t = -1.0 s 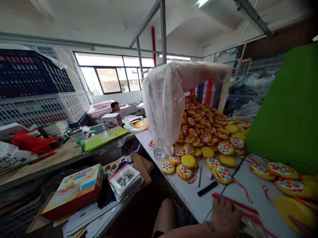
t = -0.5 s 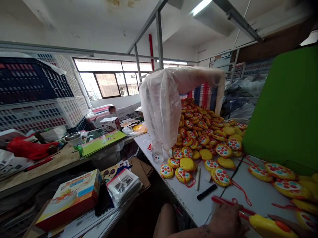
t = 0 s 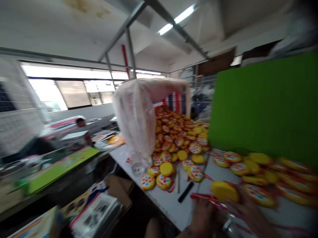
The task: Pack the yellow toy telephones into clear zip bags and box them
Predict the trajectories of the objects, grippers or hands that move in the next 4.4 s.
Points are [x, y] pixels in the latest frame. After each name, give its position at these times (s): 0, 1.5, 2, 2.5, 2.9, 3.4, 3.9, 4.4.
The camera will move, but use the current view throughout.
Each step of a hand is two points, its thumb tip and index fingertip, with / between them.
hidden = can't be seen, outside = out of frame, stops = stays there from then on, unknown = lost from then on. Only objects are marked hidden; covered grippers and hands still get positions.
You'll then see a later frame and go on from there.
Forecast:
yellow toy telephone: [225, 192] [223, 213] [225, 218] [227, 224] [225, 235] [220, 221] [224, 215] [226, 219]
clear zip bag: [226, 221] [217, 232] [222, 234] [227, 237] [224, 233] [219, 216] [223, 211] [226, 217]
left hand: [221, 217]/[219, 208] [226, 222]/[221, 216] unknown
right hand: [226, 197]/[223, 185] [233, 213]/[227, 204] unknown

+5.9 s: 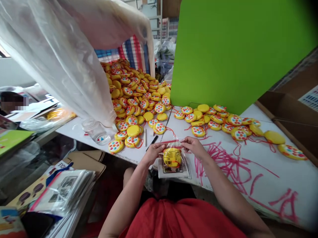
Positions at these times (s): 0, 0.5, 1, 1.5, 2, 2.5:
yellow toy telephone: [172, 158] [176, 158] [183, 156] outside hidden hidden
clear zip bag: [172, 157] [176, 157] [182, 155] outside hidden hidden
yellow toy telephone: [198, 132] [198, 132] [198, 132] [198, 132] [197, 133] [189, 140]
left hand: [167, 146]/[169, 145] [165, 147]/[164, 149] [171, 146]/[170, 140] [172, 152]/[169, 149] [173, 152]/[171, 152] [174, 153]/[170, 141]
right hand: [182, 144]/[182, 144] [190, 147]/[188, 147] [195, 148]/[193, 150] [229, 132]/[231, 128] [194, 137]/[197, 130] [196, 140]/[192, 134]

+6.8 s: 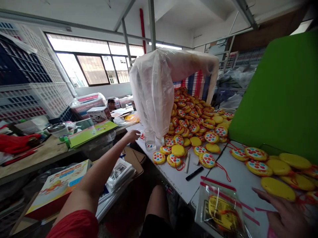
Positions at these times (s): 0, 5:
left hand: [137, 135]/[136, 132] [117, 128]/[121, 132]

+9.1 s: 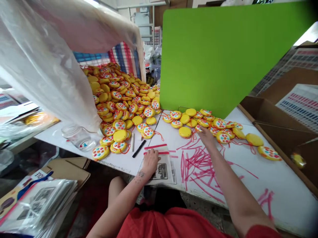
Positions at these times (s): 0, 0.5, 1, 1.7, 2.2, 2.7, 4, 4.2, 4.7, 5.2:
yellow toy telephone: [185, 132] [185, 135] [162, 148] [163, 161] [160, 173] [161, 172] [164, 169] [165, 169] [169, 170] [296, 146]
clear zip bag: [161, 167] [162, 168] [162, 168] [163, 170] [159, 169] [160, 171] [162, 168] [163, 168] [167, 170] [299, 147]
left hand: [159, 158]/[157, 155] [162, 159]/[162, 153] [161, 159]/[161, 158] [163, 160]/[161, 159] [150, 154]/[147, 149] [157, 155]/[159, 153] [155, 156]/[157, 154] [153, 156]/[156, 153] [157, 156]/[154, 160] [161, 160]/[159, 158]
right hand: [198, 131]/[200, 128] [184, 137]/[187, 131] [163, 147]/[165, 143] [168, 154]/[169, 150] [168, 150]/[168, 144] [155, 153]/[150, 145] [171, 156]/[170, 155] [176, 156]/[173, 153] [177, 156]/[176, 159] [241, 143]/[246, 137]

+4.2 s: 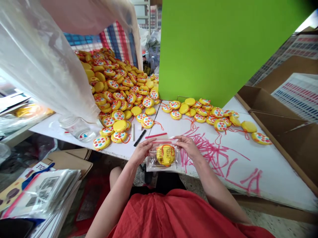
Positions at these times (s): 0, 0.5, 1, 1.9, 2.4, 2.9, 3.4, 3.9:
yellow toy telephone: [165, 155] [170, 155] [287, 128] hidden hidden hidden hidden hidden
clear zip bag: [164, 154] [168, 155] [290, 129] hidden hidden hidden hidden hidden
yellow toy telephone: [176, 115] [176, 115] [176, 115] [177, 128] [163, 137] [162, 144] [164, 150] [163, 162]
left hand: [154, 144]/[156, 141] [159, 143]/[156, 147] [161, 148]/[159, 146] [166, 151]/[163, 145] [165, 151]/[163, 148] [165, 150]/[163, 147] [165, 148]/[163, 147] [165, 147]/[163, 146]
right hand: [176, 143]/[173, 140] [177, 143]/[176, 146] [237, 128]/[242, 123] [176, 131]/[175, 124] [165, 140]/[168, 133] [161, 141]/[160, 137] [168, 141]/[168, 138] [168, 141]/[167, 134]

